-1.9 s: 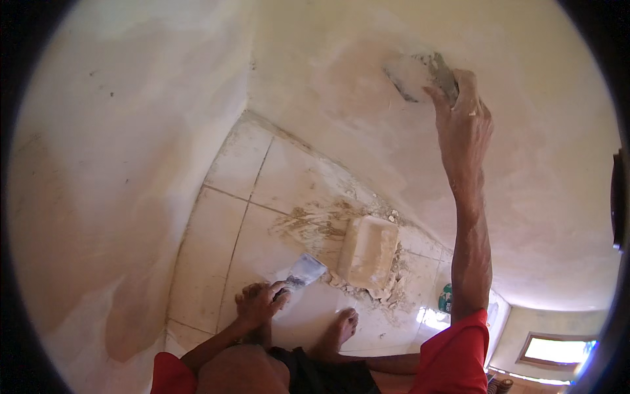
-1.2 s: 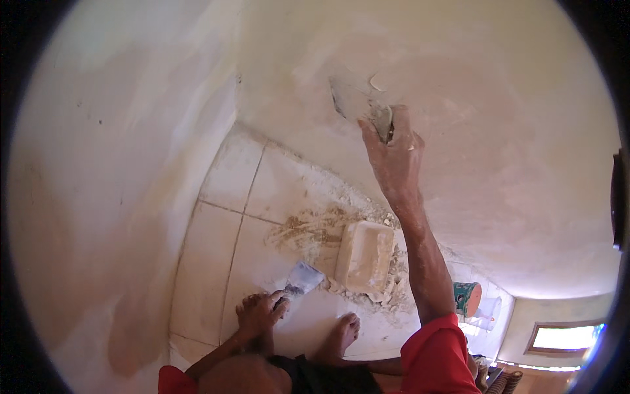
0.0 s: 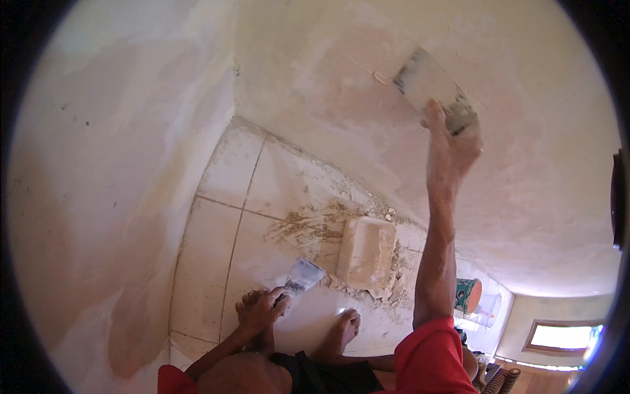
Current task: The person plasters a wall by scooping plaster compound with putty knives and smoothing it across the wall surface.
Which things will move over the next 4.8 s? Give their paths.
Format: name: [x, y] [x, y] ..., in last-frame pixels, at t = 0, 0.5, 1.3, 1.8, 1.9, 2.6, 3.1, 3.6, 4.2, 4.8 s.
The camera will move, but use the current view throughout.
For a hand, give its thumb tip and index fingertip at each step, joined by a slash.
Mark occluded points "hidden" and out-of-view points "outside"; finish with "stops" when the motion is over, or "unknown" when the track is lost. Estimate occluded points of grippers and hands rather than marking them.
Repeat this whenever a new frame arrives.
flat rectangular scraper blade: [434, 91] [381, 120] [441, 87] [449, 56] [471, 59] [471, 79] [514, 20] [427, 177] [372, 243] [371, 259]
wide putty knife with handle: [298, 282] [297, 282] [297, 284] [298, 283] [297, 282] [296, 283] [291, 279] [298, 272] [327, 230] [335, 239]
left hand: [288, 301]/[286, 297] [288, 302]/[287, 296] [287, 303]/[282, 298] [287, 302]/[278, 292] [288, 303]/[281, 293] [283, 303]/[278, 291] [281, 300]/[272, 288] [283, 298]/[281, 289] [332, 254]/[326, 245] [344, 263]/[336, 248]
right hand: [432, 103]/[444, 105] [389, 135]/[395, 126] [443, 102]/[450, 97] [457, 72]/[469, 70] [467, 76]/[475, 79] [479, 93]/[494, 83] [502, 6]/outside unknown

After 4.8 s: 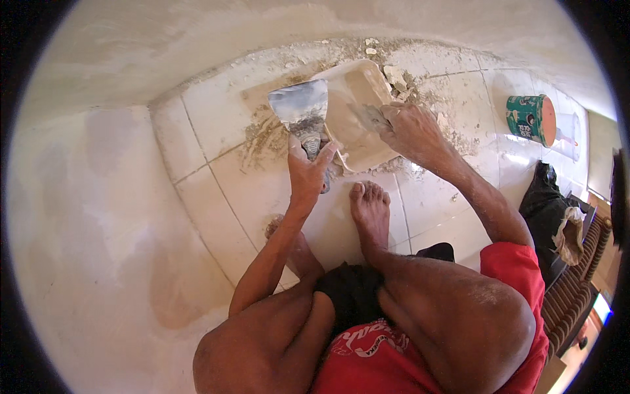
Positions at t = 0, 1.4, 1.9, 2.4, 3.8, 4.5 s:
flat rectangular scraper blade: [372, 118] [370, 126] [422, 97] [404, 120] [398, 120] [384, 91]
wide putty knife with handle: [306, 123] [291, 144] [321, 149] [335, 162] [278, 141] [303, 169]
left hand: [335, 144]/[318, 131] [309, 157]/[308, 154] [302, 155]/[320, 173] [316, 178]/[333, 186] [269, 168]/[272, 158] [272, 190]/[294, 203]
right hand: [383, 124]/[387, 119] [384, 137]/[379, 141] [430, 114]/[430, 102] [407, 111]/[433, 104] [417, 135]/[405, 105] [406, 109]/[399, 93]

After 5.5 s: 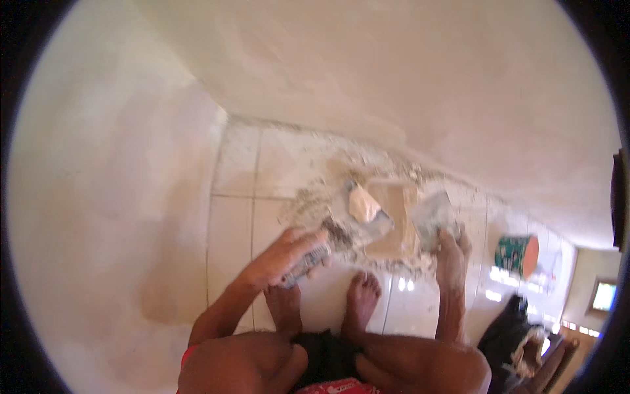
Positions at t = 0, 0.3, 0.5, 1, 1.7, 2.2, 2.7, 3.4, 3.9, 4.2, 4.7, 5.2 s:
flat rectangular scraper blade: [434, 220] [412, 246] [419, 241] [439, 189] [416, 162] [429, 196] [438, 222] [558, 219] [555, 199] [482, 166] [418, 128] [344, 98]
wide putty knife with handle: [343, 231] [330, 233] [329, 231] [318, 230] [335, 222] [369, 231] [371, 225] [310, 243] [304, 263] [306, 265] [304, 268] [308, 271]
left hand: [326, 232]/[330, 250] [315, 238]/[323, 254] [314, 239]/[324, 255] [303, 242]/[316, 255] [317, 235]/[330, 240] [350, 240]/[354, 252] [354, 236]/[357, 244] [314, 261]/[314, 255] [312, 280]/[293, 271] [313, 284]/[296, 276] [311, 286]/[302, 276] [315, 285]/[300, 280]
right hand: [445, 231]/[444, 219] [429, 247]/[417, 241] [439, 241]/[426, 237] [458, 210]/[451, 181] [433, 170]/[447, 156] [446, 201]/[462, 192] [454, 237]/[470, 229] [542, 227]/[554, 253] [518, 239]/[556, 260] [462, 199]/[485, 188] [421, 154]/[418, 134] [371, 119]/[355, 99]

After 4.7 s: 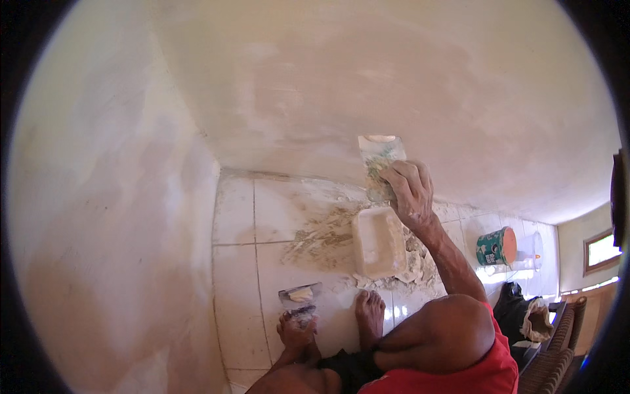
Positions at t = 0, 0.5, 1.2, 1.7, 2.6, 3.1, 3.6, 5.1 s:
flat rectangular scraper blade: [383, 165] [324, 152] [341, 90] [310, 134] [320, 60] [320, 151] [333, 97] [341, 104]
right hand: [389, 186]/[385, 171] [346, 167]/[334, 153] [347, 100]/[348, 85] [327, 145]/[318, 137] [329, 57]/[333, 38] [333, 152]/[330, 144] [352, 101]/[346, 87] [346, 114]/[360, 110]

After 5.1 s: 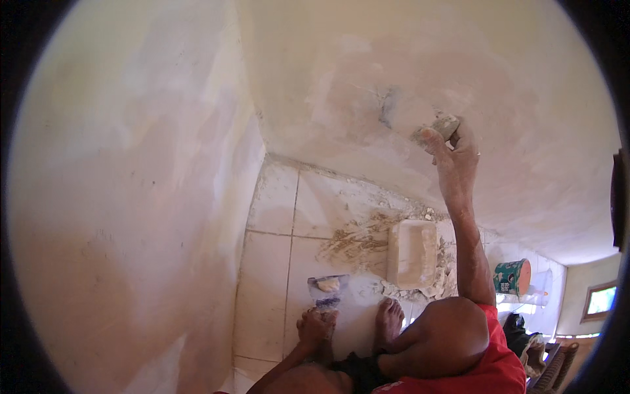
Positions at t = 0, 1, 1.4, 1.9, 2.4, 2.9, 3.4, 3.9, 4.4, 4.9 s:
flat rectangular scraper blade: [418, 117] [361, 44] [417, 26] [331, 80] [387, 90] [468, 129] [359, 69] [495, 144] [370, 145] [402, 174]
right hand: [424, 128]/[433, 127] [376, 18]/[367, 10] [427, 28]/[439, 16] [337, 90]/[353, 82] [398, 99]/[416, 93] [474, 140]/[487, 139] [362, 83]/[380, 74] [496, 149]/[509, 150] [383, 155]/[394, 147] [415, 185]/[411, 180]

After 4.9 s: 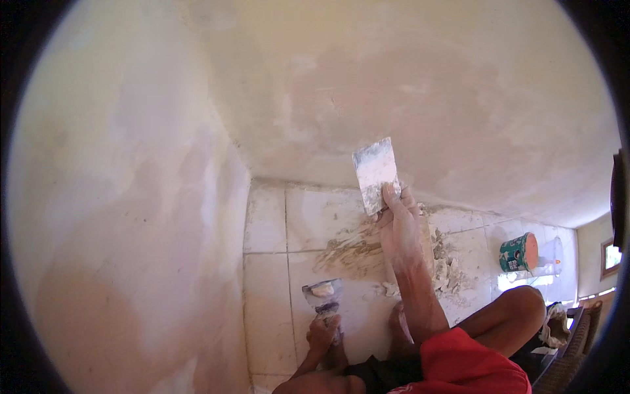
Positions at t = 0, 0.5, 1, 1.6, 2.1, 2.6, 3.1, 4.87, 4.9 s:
flat rectangular scraper blade: [377, 176] [385, 180] [475, 104] [491, 93] [422, 153] [399, 202] [363, 227] [393, 120] [388, 129]
left hand: [340, 321]/[327, 321] [340, 321]/[324, 320] [336, 322]/[325, 322] [339, 320]/[324, 318] [339, 315]/[330, 316] [342, 314]/[340, 316] [332, 313]/[326, 313] stops
right hand: [390, 185]/[387, 180] [391, 193]/[393, 176] [487, 117]/[490, 107] [501, 94]/[517, 88] [432, 158]/[441, 143] [417, 239]/[413, 192] [383, 230]/[374, 220] [398, 138]/[399, 104] [395, 147]/[392, 113]

